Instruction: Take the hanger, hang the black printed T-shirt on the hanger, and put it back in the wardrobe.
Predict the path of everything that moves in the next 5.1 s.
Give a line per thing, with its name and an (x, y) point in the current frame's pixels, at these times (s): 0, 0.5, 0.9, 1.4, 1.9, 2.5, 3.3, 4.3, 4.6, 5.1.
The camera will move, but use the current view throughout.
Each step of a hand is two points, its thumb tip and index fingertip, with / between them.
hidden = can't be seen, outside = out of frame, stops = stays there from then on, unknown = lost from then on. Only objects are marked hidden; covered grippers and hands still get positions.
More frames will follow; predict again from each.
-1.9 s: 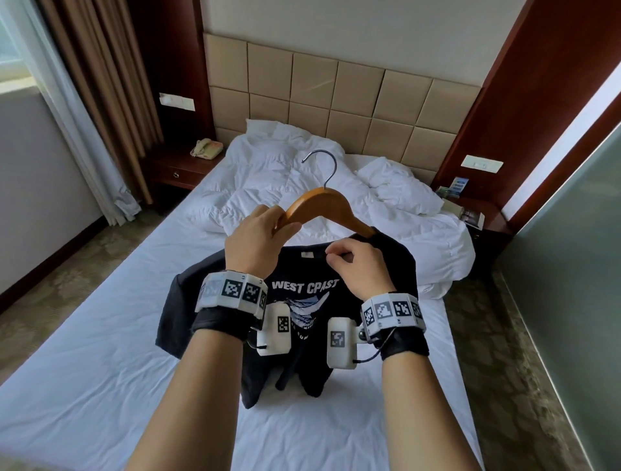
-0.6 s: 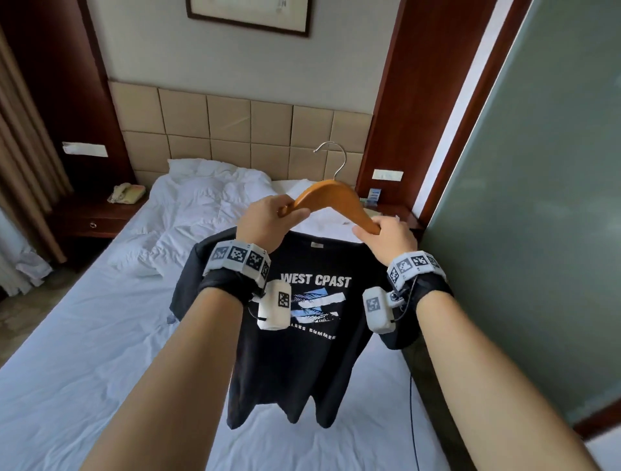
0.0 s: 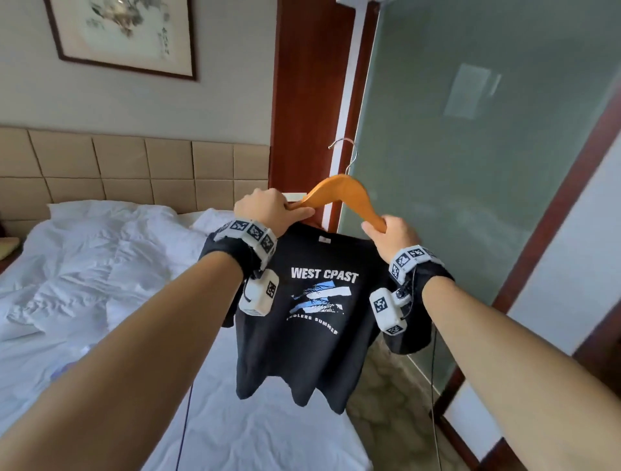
black printed T-shirt: (312, 306) (440, 349) (528, 344) outside outside outside outside outside outside outside
wooden hanger: (340, 189) (500, 198) outside outside outside outside outside outside outside outside
left hand: (316, 211)/(281, 222) (476, 222)/(451, 213) (607, 217)/(578, 208) outside outside outside outside outside outside outside
right hand: (366, 223)/(380, 239) (531, 237)/(544, 254) outside outside outside outside outside outside outside outside

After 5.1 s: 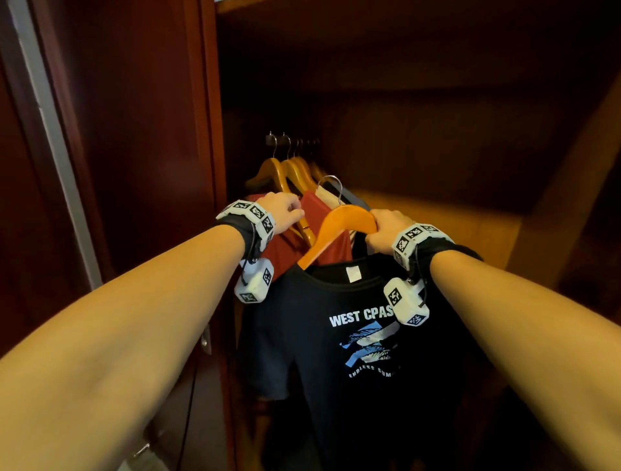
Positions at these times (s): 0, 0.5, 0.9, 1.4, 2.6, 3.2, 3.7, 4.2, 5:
black printed T-shirt: (364, 359) (394, 356) (378, 337) (337, 300) (304, 273) (283, 273) (286, 282) stops
wooden hanger: (346, 219) (368, 219) (350, 210) (330, 176) (292, 165) (290, 167) (282, 164) stops
wooden hanger: (273, 172) (271, 171) (268, 168) (279, 176) (281, 174) (282, 175) (282, 173) (283, 177) (297, 166)
left hand: (303, 212)/(298, 215) (318, 228)/(312, 226) (301, 219)/(293, 217) (288, 175)/(287, 153) (276, 151)/(268, 134) (275, 153)/(269, 135) (275, 152)/(260, 131) (281, 161)/(270, 172) (294, 143)/(281, 157)
right hand: (370, 238)/(369, 232) (390, 235)/(389, 231) (370, 222)/(373, 215) (337, 191)/(350, 180) (289, 180)/(300, 166) (289, 182)/(303, 183) (278, 174)/(292, 183) (285, 201)/(290, 198) (302, 186)/(310, 186)

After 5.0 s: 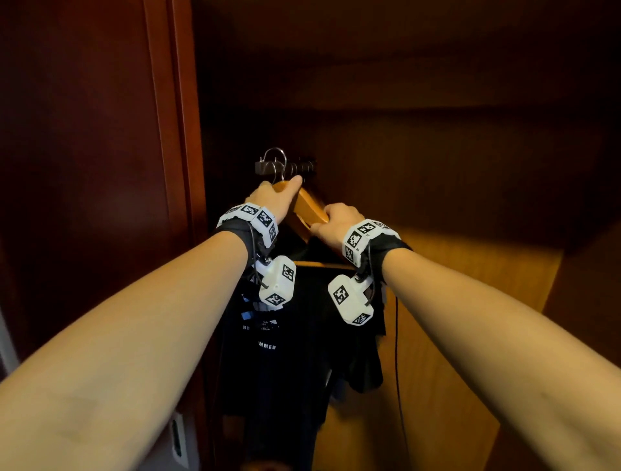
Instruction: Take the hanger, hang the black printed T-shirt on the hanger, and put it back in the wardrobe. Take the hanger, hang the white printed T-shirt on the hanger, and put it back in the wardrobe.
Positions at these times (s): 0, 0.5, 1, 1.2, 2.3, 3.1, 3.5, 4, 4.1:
wooden hanger: (301, 202) (336, 230) (345, 286) (349, 337) hidden hidden hidden hidden hidden
left hand: (301, 175)/(279, 192) (340, 208)/(326, 229) (328, 289)/(317, 312) (331, 343)/(319, 358) unknown
right hand: (311, 229)/(320, 228) (340, 249)/(350, 236) (361, 321)/(367, 312) (364, 377)/(370, 366) unknown

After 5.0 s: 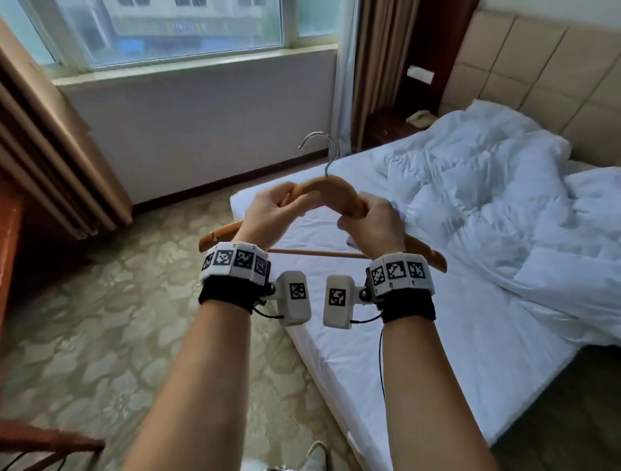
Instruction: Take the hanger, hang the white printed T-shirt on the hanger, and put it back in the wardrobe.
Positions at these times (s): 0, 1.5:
wooden hanger: (327, 193) (379, 161)
left hand: (316, 199)/(308, 207) (379, 154)/(373, 159)
right hand: (337, 225)/(343, 221) (379, 165)/(383, 168)

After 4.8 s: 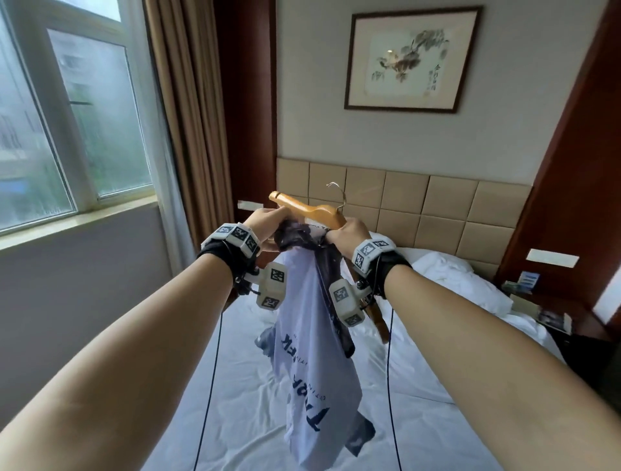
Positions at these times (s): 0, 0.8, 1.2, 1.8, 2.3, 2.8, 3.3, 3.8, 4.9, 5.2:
wooden hanger: (327, 217) (312, 188) (307, 230) (297, 307) (336, 308) (380, 328) (405, 343) (398, 346) (416, 339) (417, 342)
white printed T-shirt: (312, 340) (275, 312) (276, 337) (269, 373) (292, 369) (327, 377) (346, 410) (362, 396) (391, 414) (400, 412)
left hand: (295, 221)/(298, 224) (272, 255)/(273, 265) (265, 256)/(270, 264) (253, 285)/(265, 290) (264, 368)/(264, 372) unknown
right hand: (329, 239)/(332, 241) (309, 209)/(306, 211) (304, 250)/(305, 253) (281, 330)/(283, 324) (315, 325)/(315, 327) (362, 349)/(364, 345) (388, 365)/(389, 359) (386, 366)/(384, 358) (404, 361)/(409, 360) (408, 365)/(407, 361)

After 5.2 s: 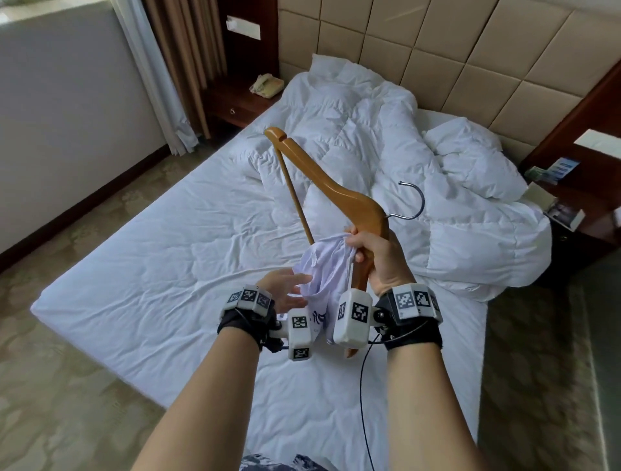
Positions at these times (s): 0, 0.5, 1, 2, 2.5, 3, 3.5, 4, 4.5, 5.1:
wooden hanger: (367, 216) (355, 204) (366, 205) (335, 202) (319, 212) (296, 210) (262, 198) (278, 150) (328, 75) outside
white printed T-shirt: (322, 286) (312, 269) (296, 261) (237, 240) (211, 245) (197, 259) (215, 237) (223, 206) (260, 177) (361, 161)
left hand: (312, 283)/(306, 282) (304, 271)/(302, 260) (275, 218)/(273, 225) (240, 172)/(243, 179) (184, 155)/(192, 165) (200, 159)/(209, 167) (232, 176)/(228, 193) (259, 122)/(262, 140) (331, 23)/(328, 66) outside
right hand: (347, 240)/(347, 236) (339, 228)/(340, 224) (350, 224)/(354, 226) (345, 184)/(333, 204) (333, 188)/(317, 212) (306, 186)/(296, 211) (268, 177)/(271, 207) (271, 165)/(279, 143) (310, 93)/(317, 88) outside

